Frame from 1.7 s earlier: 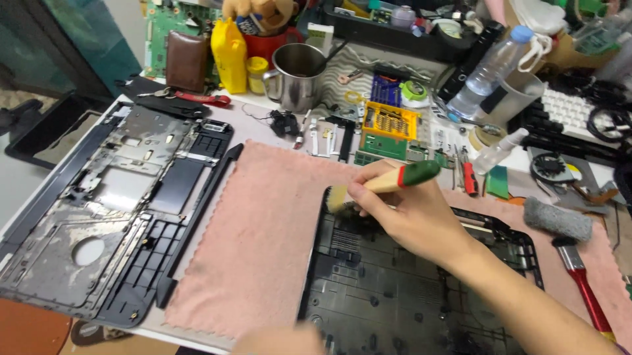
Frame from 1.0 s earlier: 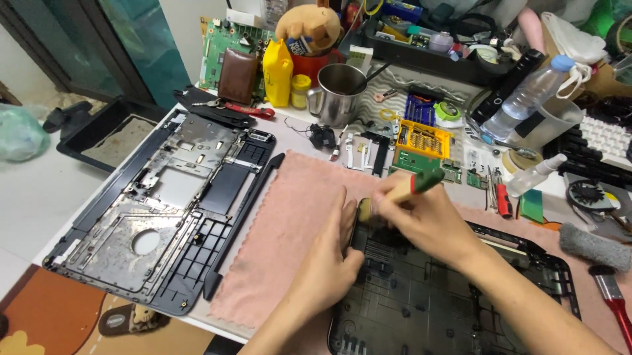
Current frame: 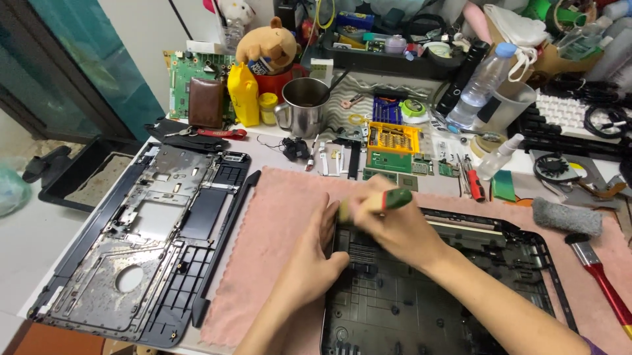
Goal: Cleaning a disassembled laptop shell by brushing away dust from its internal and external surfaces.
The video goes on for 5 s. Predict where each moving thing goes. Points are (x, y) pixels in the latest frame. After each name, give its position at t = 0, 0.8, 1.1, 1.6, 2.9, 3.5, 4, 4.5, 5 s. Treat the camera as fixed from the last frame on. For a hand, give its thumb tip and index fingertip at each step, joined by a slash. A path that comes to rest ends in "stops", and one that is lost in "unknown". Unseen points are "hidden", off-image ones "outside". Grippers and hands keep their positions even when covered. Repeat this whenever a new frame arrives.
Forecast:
wooden paintbrush with green and red handle tip: (375, 203) (370, 202) (369, 204) (383, 196) (384, 184) (385, 188) (375, 210) stops
left hand: (344, 256)/(326, 196) (338, 244)/(321, 194) stops
right hand: (349, 206)/(351, 221) (349, 211)/(365, 230) (351, 209)/(378, 223) (361, 194)/(380, 216) (366, 182)/(372, 205) (365, 188)/(372, 210) (358, 207)/(367, 233) (359, 201)/(374, 226) (351, 211)/(358, 232)

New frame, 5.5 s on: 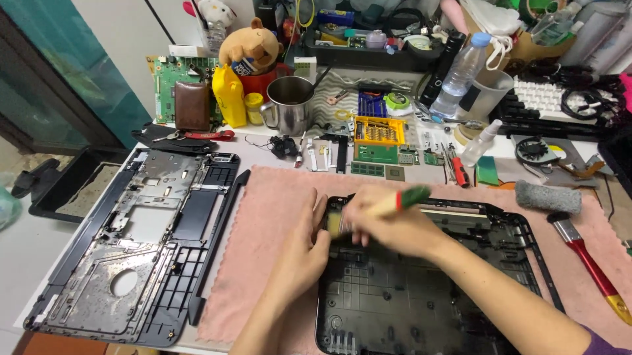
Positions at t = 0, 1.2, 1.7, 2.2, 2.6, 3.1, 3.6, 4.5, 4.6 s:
wooden paintbrush with green and red handle tip: (380, 209) (373, 204) (351, 238) (371, 232) (369, 217) (377, 191) (378, 193) (383, 203) (370, 213)
left hand: (324, 233)/(313, 190) (330, 237)/(312, 191) (331, 238)/(311, 192) (330, 240)/(311, 193) (330, 240)/(311, 192) (329, 240)/(305, 191) stops
right hand: (345, 213)/(349, 229) (346, 203)/(343, 216) (335, 227)/(346, 241) (350, 227)/(359, 237) (348, 218)/(367, 234) (355, 204)/(366, 221) (348, 202)/(363, 221) (348, 197)/(351, 207) (342, 212)/(350, 224)

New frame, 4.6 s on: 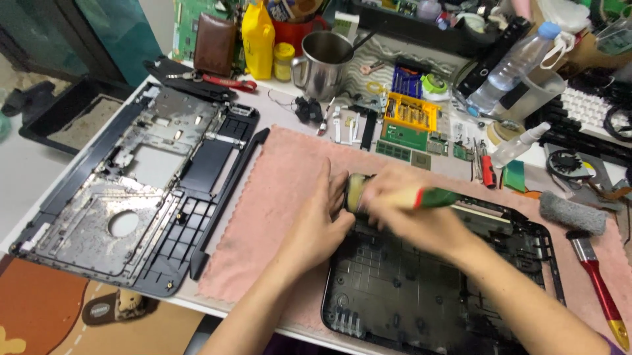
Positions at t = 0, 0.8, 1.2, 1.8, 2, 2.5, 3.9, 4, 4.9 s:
wooden paintbrush with green and red handle tip: (400, 198) (389, 192) (398, 180) (380, 194) (390, 193) (394, 191) (392, 209) (398, 209) (399, 200)
left hand: (349, 216)/(325, 161) (346, 214)/(324, 162) (344, 215)/(325, 162) (345, 215)/(325, 161) (345, 215)/(326, 162) (345, 218)/(325, 164) (346, 216)/(324, 164) (346, 216)/(325, 163) (328, 193)/(314, 155)
right hand: (370, 192)/(376, 206) (373, 187)/(401, 207) (378, 182)/(384, 210) (368, 189)/(383, 211) (372, 187)/(393, 209) (376, 191)/(395, 213) (370, 207)/(399, 226) (370, 207)/(396, 226) (377, 203)/(391, 228)

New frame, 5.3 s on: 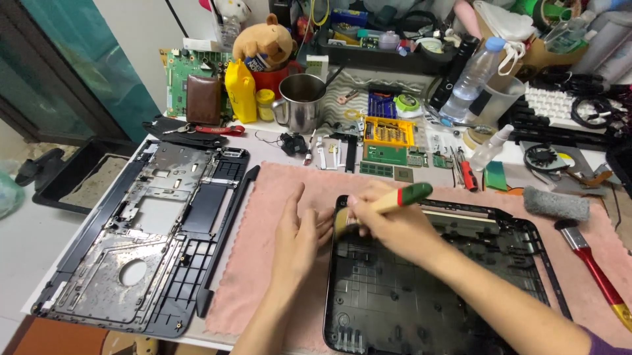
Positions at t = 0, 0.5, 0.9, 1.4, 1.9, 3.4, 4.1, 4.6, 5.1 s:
wooden paintbrush with green and red handle tip: (382, 205) (396, 219) (403, 216) (394, 207) (374, 225) (403, 212) (405, 209) (408, 203) (410, 218)
left hand: (315, 213)/(302, 185) (316, 211)/(303, 186) (316, 211)/(302, 186) (329, 220)/(311, 189) (341, 224)/(332, 196) (340, 221)/(334, 197) (340, 221)/(334, 197) (340, 222)/(336, 199) (314, 249)/(315, 220)
right hand: (352, 210)/(355, 228) (361, 223)/(357, 235) (369, 233)/(362, 233) (364, 226)/(366, 214) (352, 234)/(366, 243) (386, 221)/(390, 232) (390, 218)/(384, 226) (389, 220)/(391, 229) (393, 222)/(401, 241)

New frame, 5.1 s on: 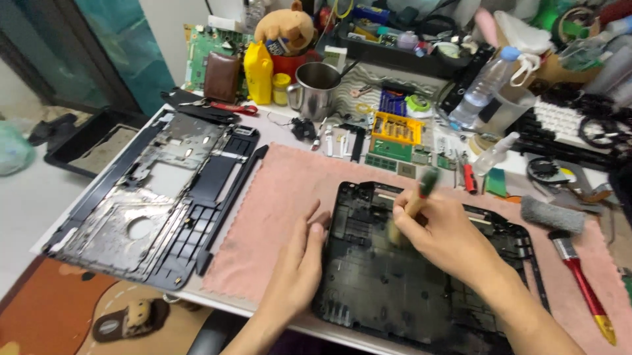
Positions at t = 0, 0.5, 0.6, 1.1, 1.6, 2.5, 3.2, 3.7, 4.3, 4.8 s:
wooden paintbrush with green and red handle tip: (411, 207) (367, 226) (365, 236) (366, 254) (365, 269) (391, 275) (380, 280) (430, 290) (382, 274) (391, 265)
left hand: (316, 225)/(319, 200) (304, 242)/(308, 214) (303, 243)/(307, 213) (301, 243)/(308, 211) (325, 257)/(309, 213) (327, 255)/(313, 211) (328, 255)/(317, 214) (330, 257)/(320, 216) (328, 252)/(318, 216) (319, 245)/(317, 214)
right hand: (394, 210)/(400, 229) (347, 235)/(354, 255) (349, 244)/(358, 264) (350, 260)/(370, 280) (353, 288)/(370, 303) (403, 298)/(402, 297) (353, 274)/(366, 306) (411, 283)/(448, 310) (362, 266)/(375, 295) (368, 258)/(376, 286)

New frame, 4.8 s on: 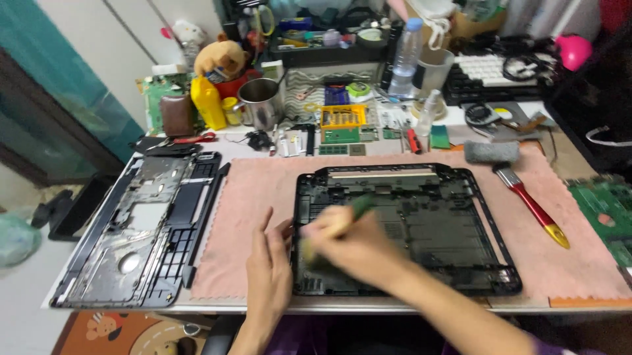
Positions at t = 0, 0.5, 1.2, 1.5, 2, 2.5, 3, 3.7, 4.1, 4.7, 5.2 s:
wooden paintbrush with green and red handle tip: (335, 230) (368, 217) (352, 203) (382, 211) (354, 207) (364, 194) (348, 178) (376, 171) (431, 158) (487, 144) (471, 141)
left hand: (275, 232)/(273, 208) (241, 216)/(269, 189) (260, 217)/(282, 189) (256, 218)/(282, 189) (263, 217)/(287, 193) (276, 215)/(289, 192) (276, 216)/(289, 193) (277, 213)/(291, 191) (280, 214)/(289, 192) (340, 171)/(339, 159) (362, 183)/(357, 165)
right hand: (312, 229)/(327, 251) (347, 227)/(355, 247) (321, 213)/(326, 225) (356, 219)/(364, 234) (335, 220)/(338, 224) (339, 203)/(343, 207) (325, 187)/(329, 191) (360, 184)/(364, 188) (400, 164)/(401, 170) (460, 146)/(458, 153) (450, 152)/(466, 170)

